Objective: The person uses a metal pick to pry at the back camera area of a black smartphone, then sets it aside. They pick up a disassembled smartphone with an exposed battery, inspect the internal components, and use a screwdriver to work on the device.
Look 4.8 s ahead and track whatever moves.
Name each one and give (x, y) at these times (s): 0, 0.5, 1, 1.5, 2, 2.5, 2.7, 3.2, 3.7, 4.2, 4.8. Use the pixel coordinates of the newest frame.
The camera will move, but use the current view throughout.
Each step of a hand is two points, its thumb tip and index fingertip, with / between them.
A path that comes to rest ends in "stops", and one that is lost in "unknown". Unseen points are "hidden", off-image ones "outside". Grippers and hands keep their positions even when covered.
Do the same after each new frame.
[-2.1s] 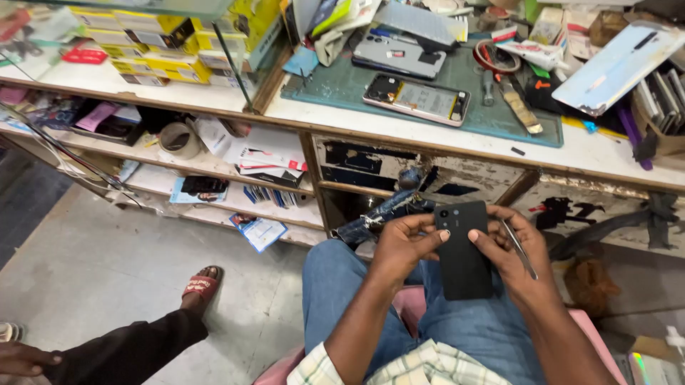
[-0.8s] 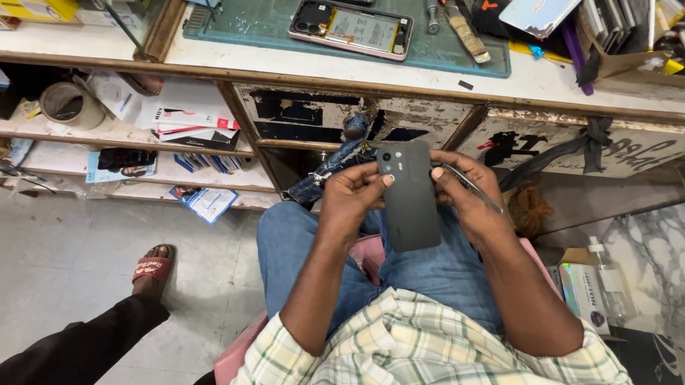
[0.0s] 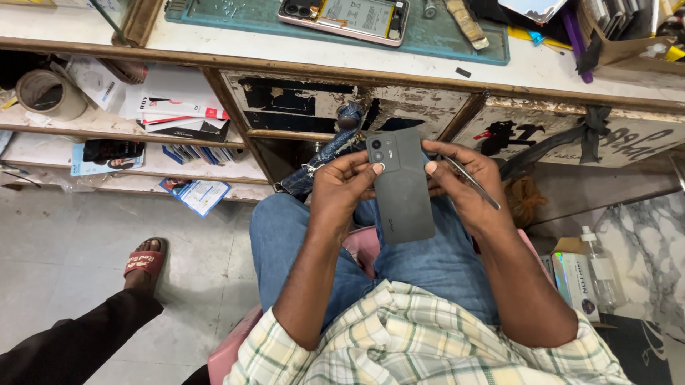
black phone back cover: (400, 186) (401, 185) (404, 186) (408, 187) (407, 186) (405, 188) (407, 191) (405, 201) stops
metal tweezers: (472, 182) (473, 182) (470, 180) (470, 179) (470, 180) (478, 174) (507, 173) (458, 176) (448, 183) (445, 186) (435, 195)
left hand: (378, 166)/(378, 152) (378, 166)/(379, 153) (380, 165)/(382, 155) (388, 171)/(394, 167) (382, 167)/(392, 167) (378, 166)/(390, 157) (381, 170)/(393, 163) (387, 178)/(397, 170) (388, 180)/(400, 172) (390, 181)/(401, 174) (384, 180)/(396, 176)
right hand: (428, 166)/(424, 146) (425, 170)/(426, 149) (423, 171)/(425, 144) (420, 170)/(427, 139) (422, 168)/(425, 144) (443, 153)/(444, 131) (480, 137)/(471, 110) (421, 165)/(412, 154) (412, 180)/(412, 169) (409, 183)/(412, 175) (404, 187)/(407, 178)

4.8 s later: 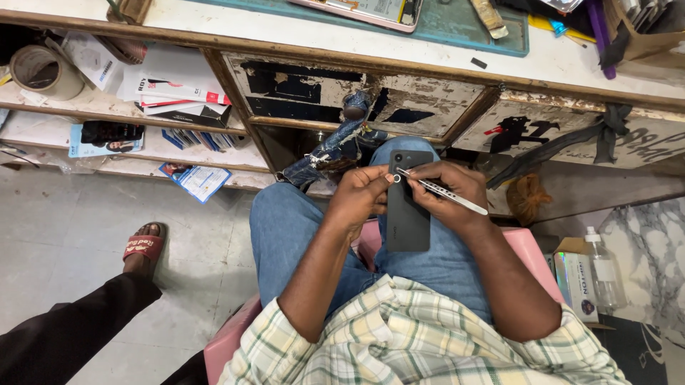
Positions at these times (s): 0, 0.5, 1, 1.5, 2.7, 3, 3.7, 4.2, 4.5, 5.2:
black phone back cover: (409, 201) (408, 202) (409, 202) (409, 201) (412, 202) (404, 188) (395, 184) stops
metal tweezers: (443, 191) (445, 189) (442, 192) (440, 195) (494, 158) (503, 149) (503, 161) (500, 158) (499, 157) (489, 161)
left hand: (391, 175)/(404, 171) (391, 177)/(402, 173) (391, 176)/(402, 171) (390, 176)/(403, 171) (394, 175)/(406, 170) (382, 164)/(396, 159) (370, 161)/(383, 152) (371, 160)/(383, 151) (373, 158)/(386, 151) (375, 160)/(389, 152)
right hand: (411, 183)/(416, 174) (411, 182)/(417, 173) (409, 183)/(416, 176) (406, 191)/(412, 179) (469, 143)/(469, 143) (486, 133)/(482, 137) (481, 143)/(477, 141) (503, 134)/(471, 131) (493, 136)/(468, 131) (458, 153)/(452, 140)

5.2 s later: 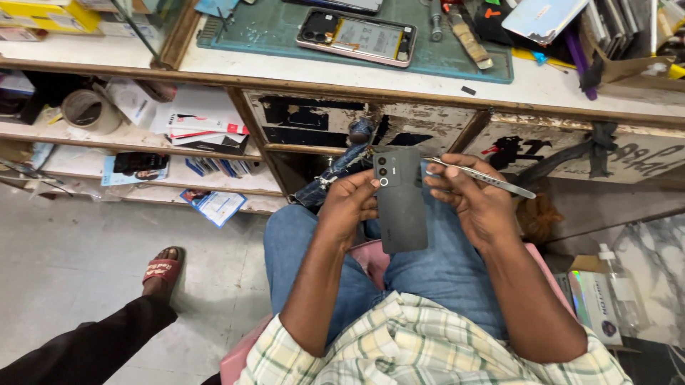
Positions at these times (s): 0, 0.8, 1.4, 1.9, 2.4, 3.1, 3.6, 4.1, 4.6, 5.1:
metal tweezers: (482, 178) (508, 185) (497, 189) (482, 188) (485, 190) (475, 198) stops
left hand: (377, 180)/(390, 173) (381, 182)/(394, 171) (380, 180)/(393, 168) (389, 183)/(400, 173) (383, 181)/(395, 171) (402, 188)/(401, 180) (398, 186)/(398, 178) (400, 188)/(399, 182) (397, 184)/(397, 181) (391, 181)/(394, 177)
right hand: (452, 171)/(446, 160) (459, 167)/(468, 153) (452, 167)/(442, 166) (429, 184)/(441, 169) (434, 179)/(453, 182) (425, 186)/(444, 182) (423, 189)/(440, 183) (424, 188)/(440, 181) stops

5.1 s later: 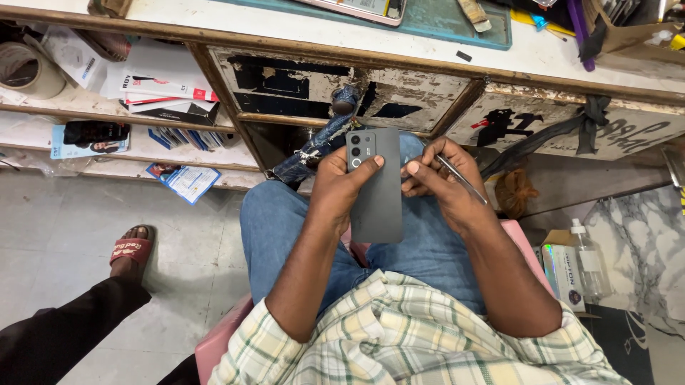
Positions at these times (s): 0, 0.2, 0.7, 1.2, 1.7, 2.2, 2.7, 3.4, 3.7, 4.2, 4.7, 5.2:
black phone back cover: (376, 185) (375, 186) (376, 190) (367, 182) (348, 184) (353, 186) (360, 188) (365, 189) stops
metal tweezers: (461, 179) (456, 181) (457, 184) (442, 206) (447, 212) (423, 207) (402, 206) (406, 206) (406, 208) (415, 205) (448, 200) (449, 195)
left hand: (378, 158)/(381, 154) (377, 156)/(381, 152) (382, 154)/(386, 151) (343, 135)/(396, 128) (301, 146)/(374, 111) (304, 144)/(373, 115) (311, 141)/(380, 113) (316, 144)/(389, 114) stops
right hand: (414, 164)/(425, 161) (409, 168)/(420, 164) (411, 174)/(425, 161) (392, 190)/(403, 180) (399, 203)/(410, 197) (388, 189)/(401, 175) (377, 196)/(381, 181) (381, 195)/(386, 186) (380, 196)/(386, 187) (387, 192)/(396, 184) (421, 181)/(441, 174) (424, 178)/(441, 171)

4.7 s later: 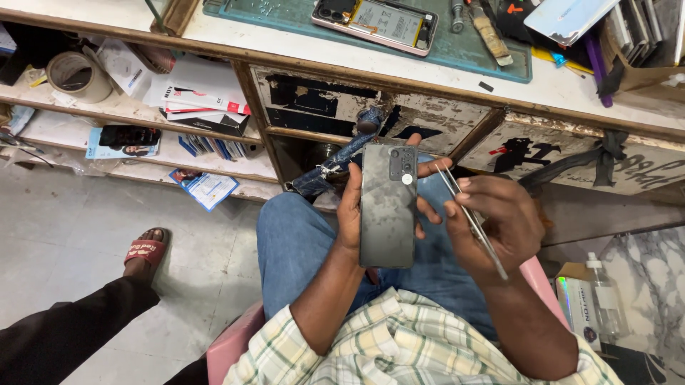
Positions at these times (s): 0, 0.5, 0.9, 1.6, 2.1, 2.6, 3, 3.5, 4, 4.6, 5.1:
black phone back cover: (387, 205) (389, 206) (387, 205) (386, 205) (385, 205) (384, 205) (385, 206) (385, 205) (383, 200) (404, 189) (416, 200)
metal tweezers: (472, 220) (472, 215) (476, 215) (477, 212) (475, 211) (478, 208) (477, 208) (484, 205) (476, 194) (475, 193) (487, 189)
left hand: (346, 161)/(414, 134) (348, 159)/(415, 134) (347, 159)/(415, 135) (345, 159)/(412, 134) (345, 160)/(410, 134) (347, 161)/(412, 137) (349, 162)/(411, 137) (354, 166)/(413, 138) (370, 166)/(402, 134) (439, 195)/(391, 124) (402, 180)/(398, 129)
right hand: (446, 200)/(466, 195) (448, 197)/(465, 192) (448, 198)/(465, 191) (450, 194)/(464, 187) (447, 195)/(461, 186) (452, 192)/(465, 184) (451, 194)/(462, 183) (469, 197)/(469, 176) (462, 189)/(450, 174) (444, 184)/(444, 168) (448, 175)/(452, 160)

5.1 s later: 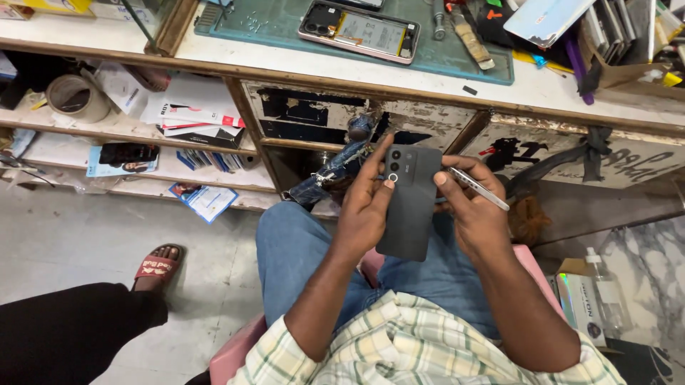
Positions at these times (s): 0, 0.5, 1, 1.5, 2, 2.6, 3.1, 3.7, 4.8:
black phone back cover: (410, 202) (412, 199) (418, 190) (392, 178) (386, 173) (368, 168) (355, 164) (398, 184) (406, 187)
metal tweezers: (477, 188) (472, 187) (483, 181) (461, 178) (480, 172) (465, 189) (458, 187) (452, 182) (446, 193)
left hand: (394, 183)/(388, 134) (397, 185)/(388, 135) (400, 175)/(397, 162) (370, 162)/(374, 152) (364, 160)/(365, 147) (346, 156)/(349, 140) (329, 153)/(335, 137) (374, 172)/(379, 158) (363, 163)/(377, 147)
right hand: (439, 176)/(442, 161) (429, 188)/(443, 164) (444, 175)/(458, 153) (432, 183)/(441, 155) (442, 182)/(466, 154) (442, 190)/(450, 165) (436, 191)/(441, 164) (426, 188)/(434, 159) (417, 198)/(434, 173)

